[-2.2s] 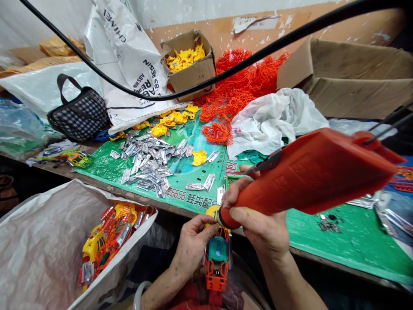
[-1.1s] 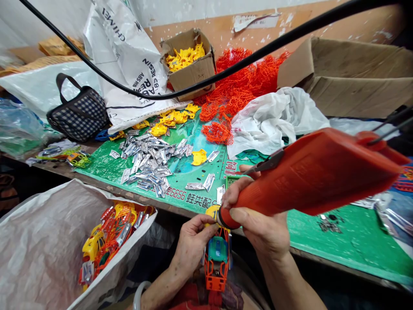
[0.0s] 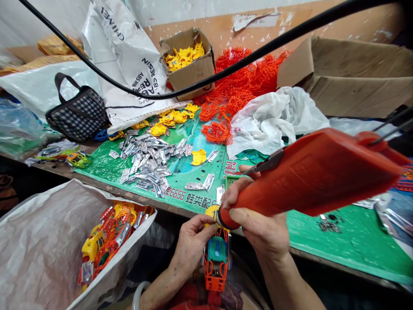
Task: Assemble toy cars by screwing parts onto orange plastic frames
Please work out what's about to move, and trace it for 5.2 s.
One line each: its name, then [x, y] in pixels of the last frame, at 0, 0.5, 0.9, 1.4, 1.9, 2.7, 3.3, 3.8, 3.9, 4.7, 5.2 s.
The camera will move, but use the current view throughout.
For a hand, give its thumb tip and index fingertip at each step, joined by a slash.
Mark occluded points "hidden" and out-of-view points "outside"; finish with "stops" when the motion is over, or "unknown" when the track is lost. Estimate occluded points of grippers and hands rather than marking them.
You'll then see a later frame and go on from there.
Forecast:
red electric screwdriver: [311, 176] [310, 175] [309, 175] [310, 175] [313, 175] [340, 167] [357, 161] [324, 130] [309, 135] [291, 140] [286, 143]
orange toy car with yellow hood: [217, 251] [217, 250] [217, 250] [217, 250] [216, 251] [218, 251] [219, 250] [214, 242] [211, 241] [210, 230] [217, 229]
left hand: [220, 223]/[217, 225] [220, 223]/[218, 224] [220, 224]/[217, 224] [219, 224]/[217, 224] [220, 223]/[218, 224] [222, 224]/[218, 212] [221, 222]/[212, 205] [215, 220]/[215, 204] [212, 218]/[212, 203] [210, 206]/[212, 202] [217, 207]/[220, 204]
right hand: [229, 212]/[235, 205] [228, 212]/[234, 206] [227, 211]/[233, 207] [227, 211]/[235, 206] [229, 211]/[232, 205] [241, 203]/[251, 195] [250, 193]/[262, 188] [261, 155]/[267, 156] [253, 158]/[260, 158] [246, 158]/[252, 160] [242, 161]/[249, 159]

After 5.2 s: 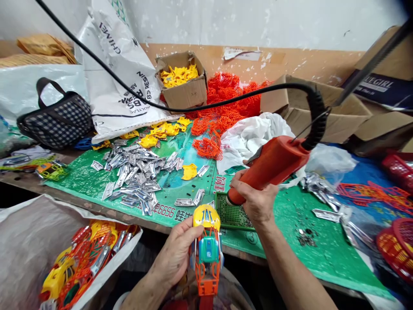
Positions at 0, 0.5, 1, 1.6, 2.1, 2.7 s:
red electric screwdriver: [270, 167] [305, 161] [317, 179] [302, 182] [298, 198] [299, 173]
orange toy car with yellow hood: [208, 251] [212, 251] [211, 258] [209, 259] [206, 268] [185, 252]
left hand: [208, 226]/[211, 222] [213, 227]/[217, 222] [215, 234]/[220, 225] [214, 236]/[217, 230] [214, 241]/[217, 241] [185, 239]/[189, 223]
right hand: [233, 181]/[239, 179] [251, 176]/[263, 161] [239, 206]/[253, 180] [228, 208]/[239, 192] [215, 224]/[230, 189] [241, 193]/[254, 161]

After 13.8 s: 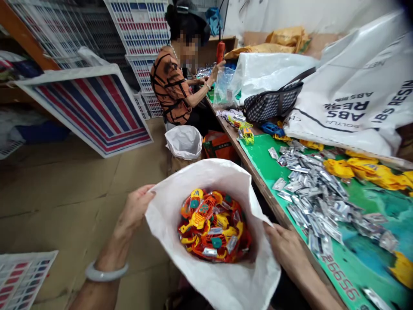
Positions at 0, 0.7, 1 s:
white sack of toy cars: [213, 232] [228, 231] hidden
left hand: [158, 190]/[159, 181] [168, 185]/[170, 174] unknown
right hand: [270, 220]/[270, 234] [304, 231]/[300, 240] unknown

